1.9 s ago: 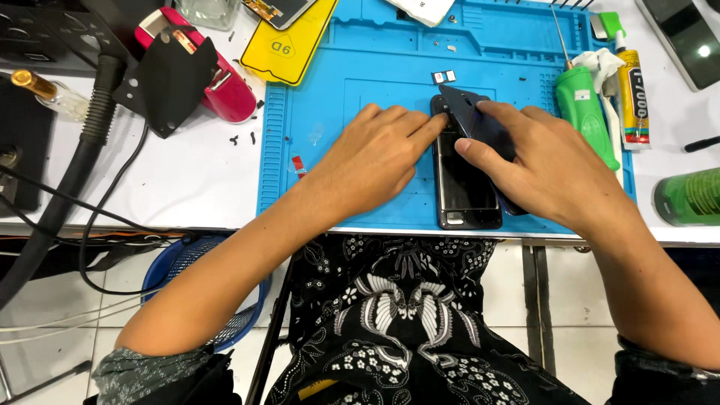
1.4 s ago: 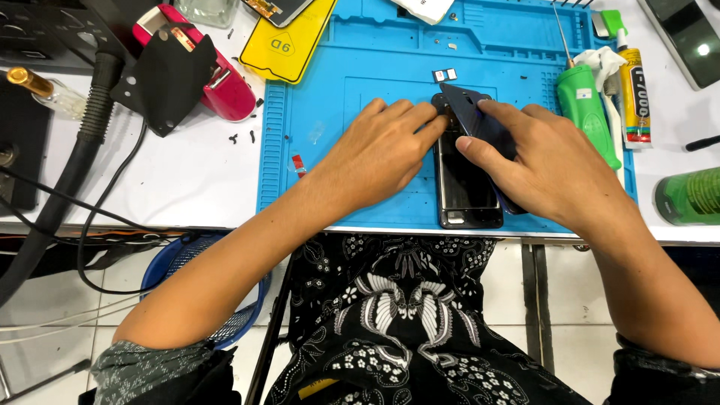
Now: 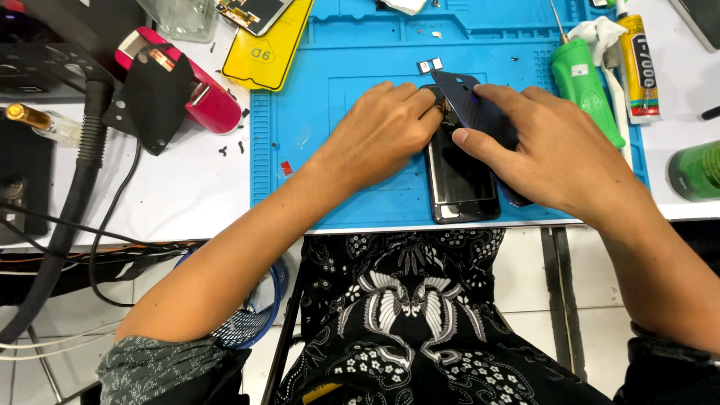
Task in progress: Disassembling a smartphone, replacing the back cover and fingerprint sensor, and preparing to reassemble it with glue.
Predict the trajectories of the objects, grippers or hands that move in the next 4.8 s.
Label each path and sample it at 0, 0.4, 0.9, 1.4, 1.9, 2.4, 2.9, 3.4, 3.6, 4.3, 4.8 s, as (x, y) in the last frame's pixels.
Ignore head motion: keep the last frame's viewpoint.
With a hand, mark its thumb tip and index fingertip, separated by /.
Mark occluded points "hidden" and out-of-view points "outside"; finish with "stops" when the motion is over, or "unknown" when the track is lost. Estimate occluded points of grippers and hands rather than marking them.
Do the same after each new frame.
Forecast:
dark blue phone back cover: (481, 126) (485, 128) (478, 127) (475, 118) (427, 109) (403, 112) (438, 114) (437, 122) (437, 118) (436, 117) (425, 122)
left hand: (422, 116)/(419, 128) (423, 118)/(417, 135) (398, 143)/(419, 124) (426, 97)/(422, 122) (386, 102)/(415, 92) (415, 107)/(417, 98) (460, 121)/(445, 99) (462, 135)/(441, 104) (462, 131)/(442, 104) (458, 125)/(439, 104) (451, 130)/(431, 106)
right hand: (460, 133)/(476, 87) (467, 133)/(481, 89) (456, 133)/(469, 89) (445, 111)/(464, 65) (434, 75)/(425, 87) (520, 189)/(494, 161) (474, 106)/(470, 91) (461, 109)/(439, 100) (451, 109)/(434, 96) (447, 104)/(441, 92) (451, 113)/(442, 114)

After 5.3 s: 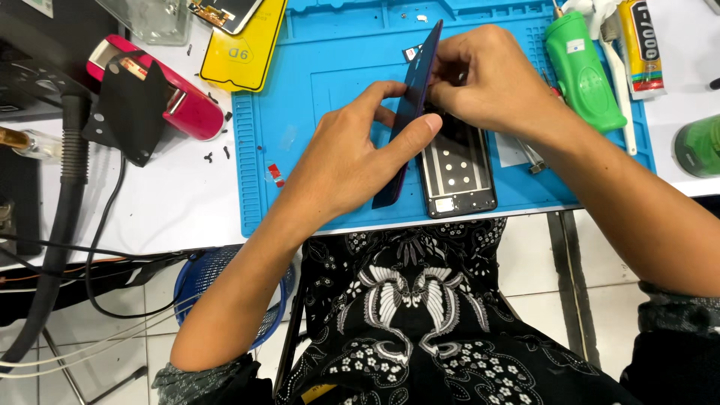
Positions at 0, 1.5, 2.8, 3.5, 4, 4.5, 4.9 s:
dark blue phone back cover: (409, 113) (399, 122) (394, 123) (390, 126) stops
left hand: (433, 120)/(416, 95) (422, 127)/(406, 102) (418, 130)/(400, 101) (413, 128)/(399, 101) stops
right hand: (439, 87)/(433, 94) (432, 97)/(431, 81) (435, 97)/(433, 82) (431, 99)/(437, 84) (434, 101)/(436, 83) (435, 89)/(427, 81) (432, 95)/(426, 82)

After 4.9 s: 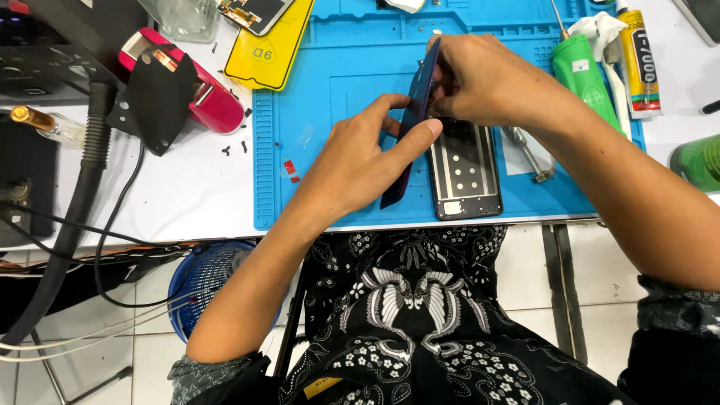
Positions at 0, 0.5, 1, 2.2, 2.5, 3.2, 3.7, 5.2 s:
dark blue phone back cover: (413, 121) (399, 124) (386, 139) (393, 145) stops
tiny silver metal bracket: (436, 32) (436, 32) (436, 32) (436, 28) (434, 30) (466, 135) (456, 138) (429, 115)
left hand: (434, 124)/(418, 103) (403, 122)/(416, 129) (359, 138)/(358, 63) (355, 130)/(355, 131) (358, 132)/(358, 135) (462, 142)/(464, 135) (448, 143)/(445, 137) (384, 172)/(407, 148)
right hand: (448, 100)/(443, 88) (448, 102)/(441, 86) (469, 94)/(454, 99) (442, 19)/(446, 24) (446, 21)/(444, 25) (462, 140)/(484, 121) (466, 137)/(470, 135) (445, 116)/(446, 120)

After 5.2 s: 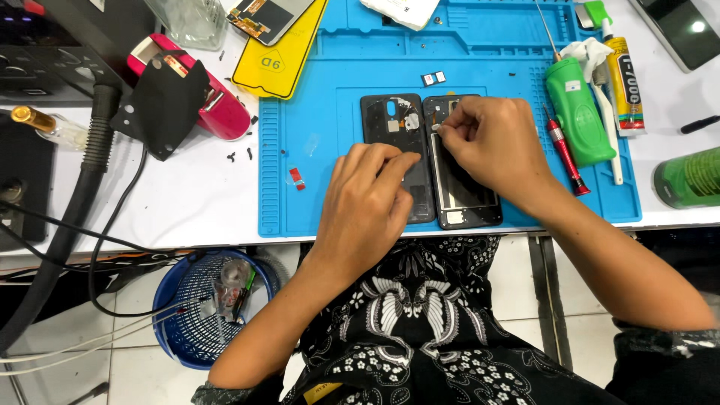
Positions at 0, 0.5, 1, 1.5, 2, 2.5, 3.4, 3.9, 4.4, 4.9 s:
left hand: (394, 180)/(417, 158) (401, 178)/(424, 150) (418, 150)/(434, 129) (426, 145)/(431, 125) (415, 159)/(423, 142) (407, 157)/(411, 148) (398, 163)/(400, 156) (397, 165)/(400, 156) (417, 155)/(440, 124) (426, 139)/(431, 152)
right hand: (449, 129)/(450, 133) (451, 125)/(446, 131) (461, 131)/(450, 128) (460, 140)/(450, 126) (468, 133)/(446, 130) (440, 127)/(453, 132) (442, 125)/(461, 132) (443, 126)/(460, 134) (492, 114)/(481, 110) (555, 108)/(548, 97)

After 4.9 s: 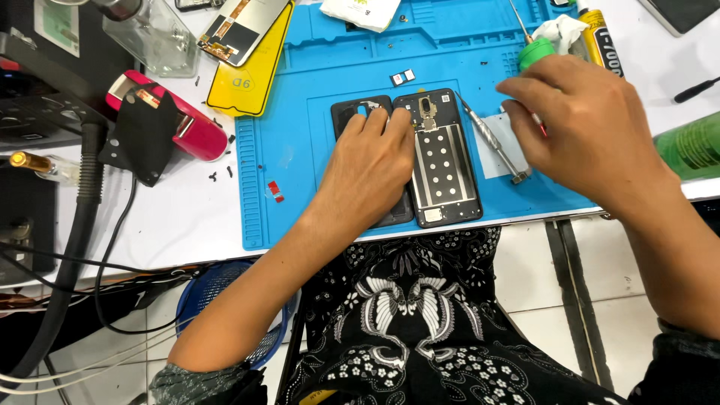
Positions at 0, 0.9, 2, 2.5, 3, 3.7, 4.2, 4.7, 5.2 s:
silver precision screwdriver: (489, 137) (450, 53) (412, 147) (408, 148) (450, 110) (433, 98) (414, 97) (414, 98) (423, 88)
left hand: (389, 142)/(396, 154) (334, 132)/(344, 106) (362, 146)/(360, 154) (357, 143)/(358, 153) (354, 141)/(355, 130) (352, 145)/(358, 133) stops
right hand: (514, 97)/(504, 87) (442, 50)/(447, 54) (448, 147)/(435, 131) (437, 150)/(433, 133) (479, 104)/(474, 104) (454, 96)/(451, 97) (448, 86)/(440, 99) (445, 89)/(436, 102) (418, 108)/(423, 74)

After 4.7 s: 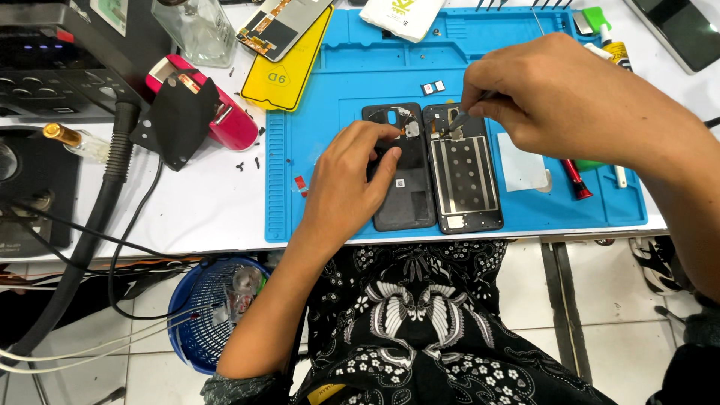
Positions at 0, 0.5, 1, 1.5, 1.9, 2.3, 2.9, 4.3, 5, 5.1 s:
silver precision screwdriver: (475, 107) (479, 99) (477, 105) (479, 104) (481, 108) (547, 94) (510, 144) (518, 132) stops
left hand: (393, 150)/(398, 139) (393, 150)/(398, 138) (394, 151)/(399, 139) (391, 151)/(396, 138) (369, 150)/(387, 132) (375, 149)/(389, 132) (377, 150)/(389, 132) (474, 188)/(471, 180) (461, 194)/(456, 199) (457, 196)/(449, 203)
right hand: (489, 103)/(478, 114) (459, 119)/(465, 87) (468, 92)/(539, 106) (474, 115)/(491, 105) (474, 123)/(487, 112) (544, 99)/(550, 90) (499, 109)/(504, 106) (481, 182)/(479, 190) (465, 190)/(465, 201) (464, 195)/(467, 204)

